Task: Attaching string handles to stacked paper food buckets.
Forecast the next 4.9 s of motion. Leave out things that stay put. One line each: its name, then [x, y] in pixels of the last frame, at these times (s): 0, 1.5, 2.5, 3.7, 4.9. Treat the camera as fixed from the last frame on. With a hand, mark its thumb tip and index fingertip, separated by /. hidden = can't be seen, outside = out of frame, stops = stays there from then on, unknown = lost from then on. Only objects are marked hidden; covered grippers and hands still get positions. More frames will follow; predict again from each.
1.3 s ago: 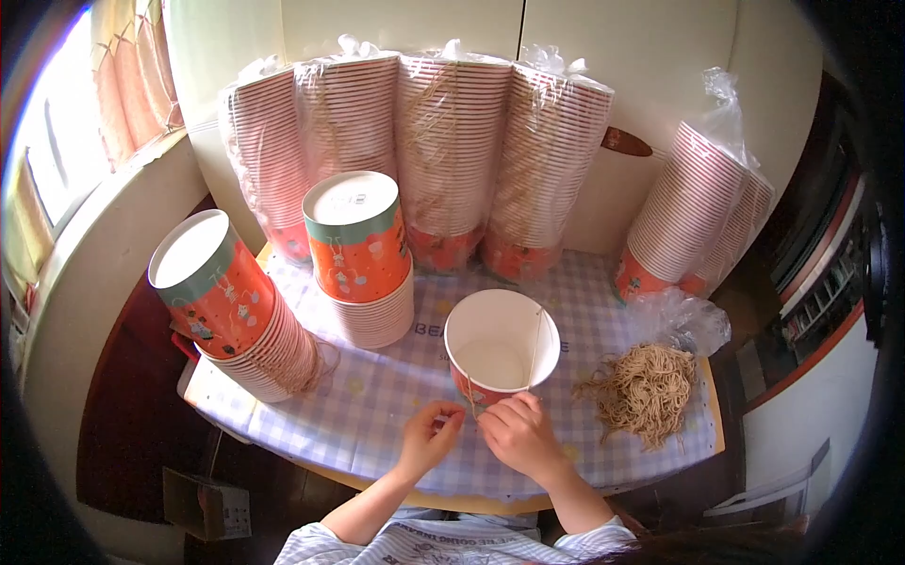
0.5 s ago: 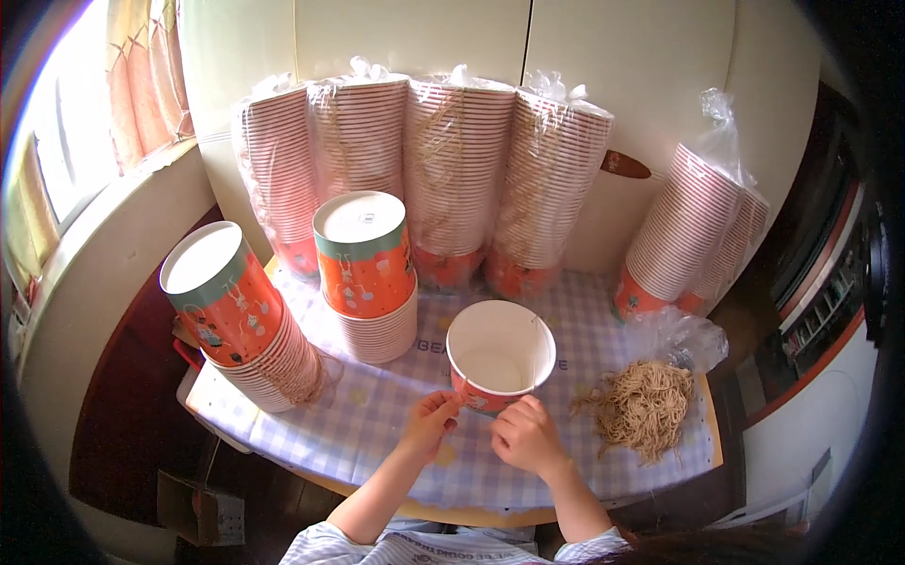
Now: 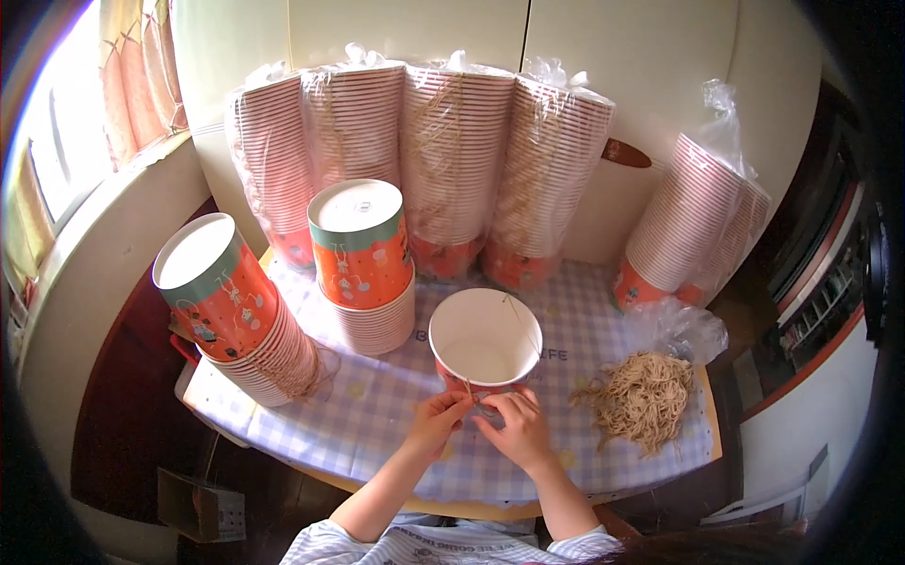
orange printed paper bucket: [485, 345] [488, 342] [495, 342] [392, 410] [204, 262]
piece of tan twine: [471, 395] [465, 389] [504, 359] [418, 380] hidden
left hand: [467, 399]/[471, 397] [457, 390]/[461, 393] [465, 373]/[468, 380] [331, 370]/[329, 343] [211, 323]/[161, 257]
right hand: [478, 417]/[486, 403] [469, 408]/[475, 404] [471, 425]/[475, 428] [476, 438]/[501, 416] [237, 297]/[252, 227]

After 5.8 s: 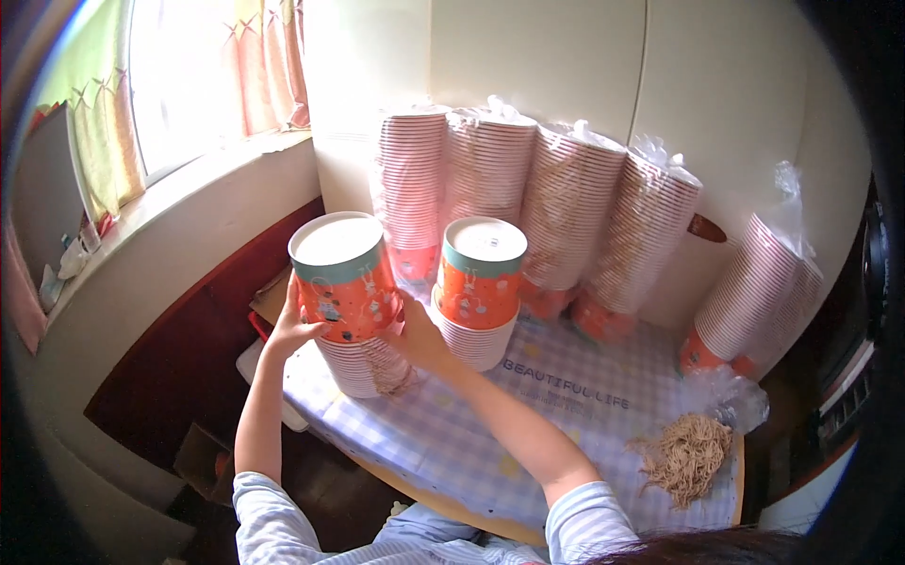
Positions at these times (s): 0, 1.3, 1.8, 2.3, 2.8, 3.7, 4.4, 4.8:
orange printed paper bucket: [344, 277] [371, 277] stops
orange printed paper bucket: [481, 273] [497, 275] [499, 258] [538, 192] [558, 401] [570, 379] stops
piece of tan twine: hidden hidden hidden [646, 419] [645, 364] [644, 355] [615, 403] [631, 346]
left hand: [330, 328]/[299, 263] [481, 275]/[483, 256] [480, 240]/[480, 229] [449, 181]/[445, 167] [517, 363]/[525, 370] [527, 369]/[520, 341] [534, 390]/[529, 359] [526, 375]/[515, 351]
right hand: [378, 331]/[398, 286] outside [656, 418]/[654, 415] [649, 415]/[652, 411] [645, 363]/[647, 359] [642, 336]/[643, 337] [612, 403]/[616, 397] [633, 349]/[635, 351]

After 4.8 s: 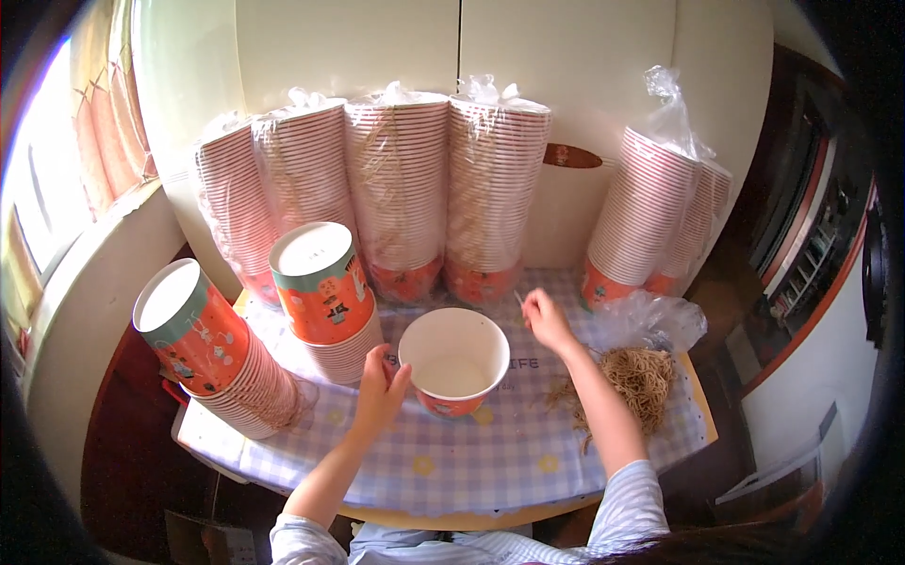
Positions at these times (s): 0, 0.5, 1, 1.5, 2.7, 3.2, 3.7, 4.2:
orange printed paper bucket: [454, 360] [465, 344] [472, 358] [455, 365] [440, 359] stops
piece of tan twine: [520, 302] [501, 333] [476, 369] [444, 412] [458, 388] stops
left hand: [407, 369]/[389, 347] [422, 343]/[418, 326] [427, 375]/[419, 357] [403, 367]/[399, 363] [453, 414]/[444, 405] [454, 414]/[447, 399] [453, 416]/[439, 381] [454, 415]/[444, 382]
right hand: [523, 305]/[526, 306] [459, 307]/[462, 305] [450, 382]/[448, 377] [454, 402]/[453, 399] [468, 384]/[472, 380] [465, 392]/[467, 385] stops

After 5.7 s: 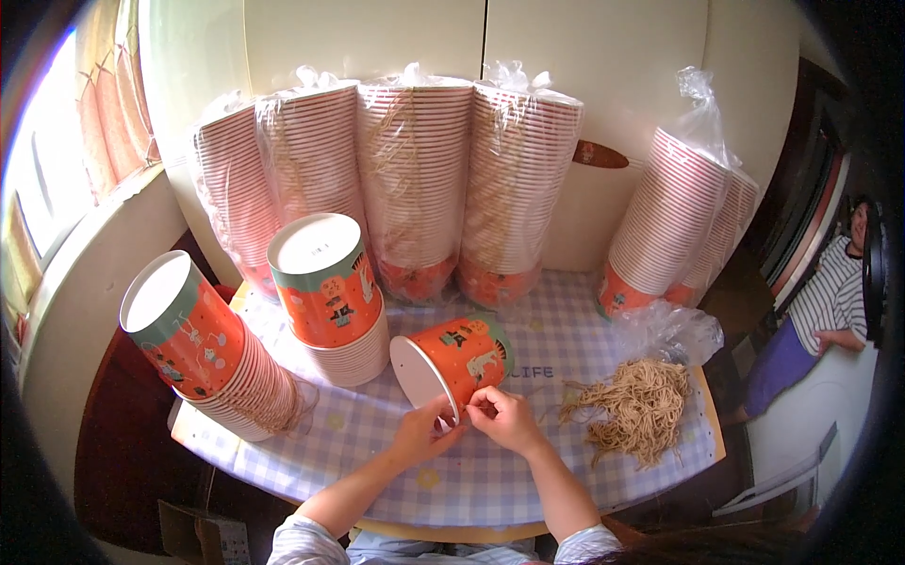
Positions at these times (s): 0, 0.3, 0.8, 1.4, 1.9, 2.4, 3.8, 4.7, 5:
piece of tan twine: [465, 407] [463, 407] [468, 405] [475, 402] [487, 381] [493, 372] [497, 370] [485, 374] [489, 372]
left hand: [462, 428]/[457, 404] [451, 420]/[457, 406] [450, 423]/[451, 412] [471, 401]/[470, 395] [474, 369]/[472, 369] [486, 374]/[486, 381] [486, 379]/[482, 373] [480, 373]/[475, 361] [480, 381]/[471, 375]
right hand: [469, 408]/[474, 401] [466, 409]/[471, 402] [449, 423]/[469, 403] [483, 390]/[502, 360] [497, 383]/[495, 392] [495, 375]/[491, 371] [507, 379]/[507, 374] [487, 382]/[492, 375] [489, 376]/[495, 372]

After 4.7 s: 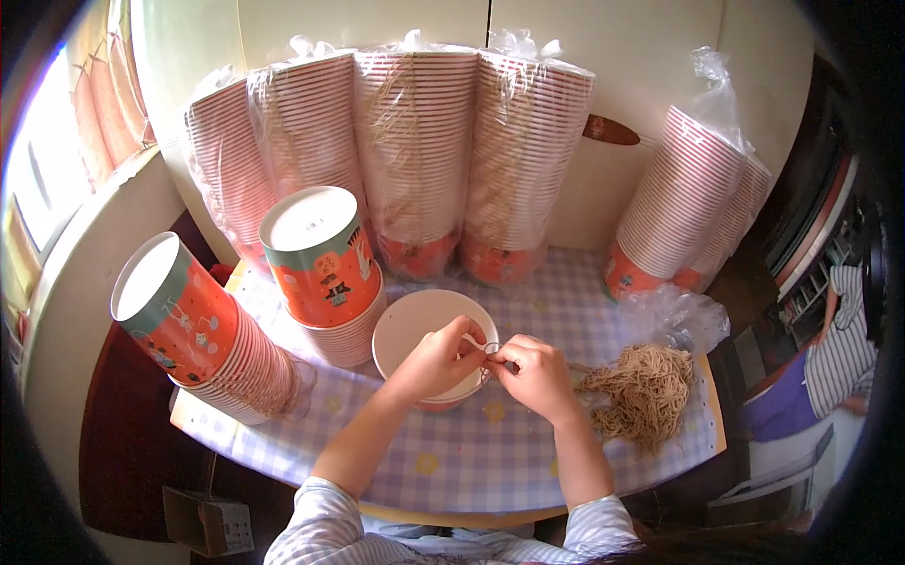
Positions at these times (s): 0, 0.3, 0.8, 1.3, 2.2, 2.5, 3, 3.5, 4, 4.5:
left hand: [484, 356]/[479, 342] [483, 363]/[474, 357] [484, 366]/[475, 363] [487, 363]/[483, 357] [486, 363]/[484, 353] [482, 360]/[482, 356] [491, 366]/[487, 365] [491, 365]/[492, 365] [490, 366]/[493, 356] [493, 360]/[488, 358]
right hand: [491, 365]/[496, 358] [493, 358]/[499, 354] [496, 356]/[497, 352] [499, 361]/[496, 354] [498, 361]/[498, 351] [499, 360]/[500, 351] [503, 365]/[504, 354] [499, 377]/[501, 363] [505, 360]/[507, 354] [507, 356]/[509, 350]

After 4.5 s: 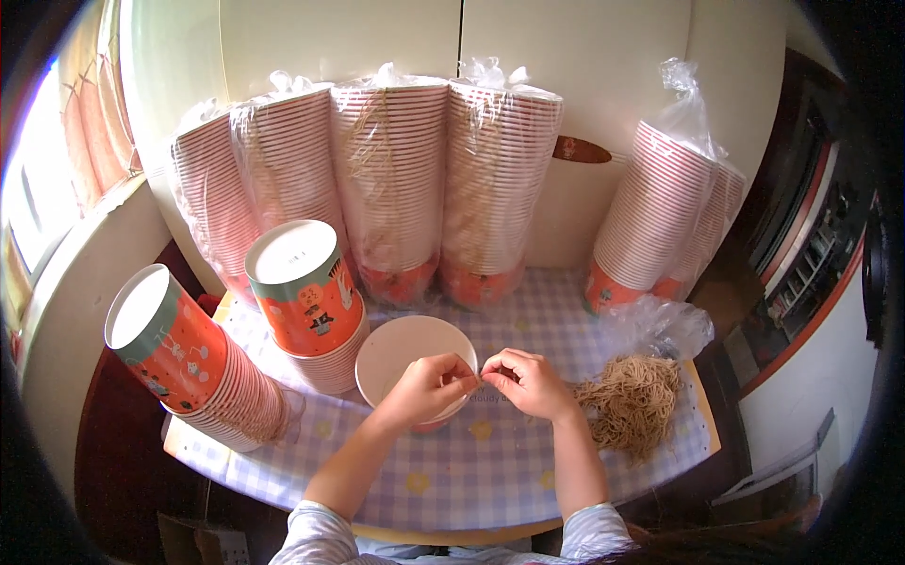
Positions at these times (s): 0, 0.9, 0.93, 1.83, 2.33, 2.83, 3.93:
orange printed paper bucket: [414, 371] [411, 371] [411, 371] [415, 369] [443, 341] [458, 337] [458, 337]
piece of tan twine: [478, 379] [475, 376] [475, 377] [480, 382] [489, 377] [467, 396] [462, 393]
left hand: [473, 381]/[469, 379] [465, 371]/[461, 368] [465, 371]/[461, 368] [466, 374]/[458, 369] [446, 384]/[442, 379] [462, 415]/[459, 411] [468, 427]/[468, 428]
right hand: [486, 376]/[488, 370] [484, 382]/[483, 378] [484, 382]/[484, 378] [491, 388]/[486, 381] [515, 376]/[517, 369] [474, 422]/[480, 414] [462, 413]/[466, 412]

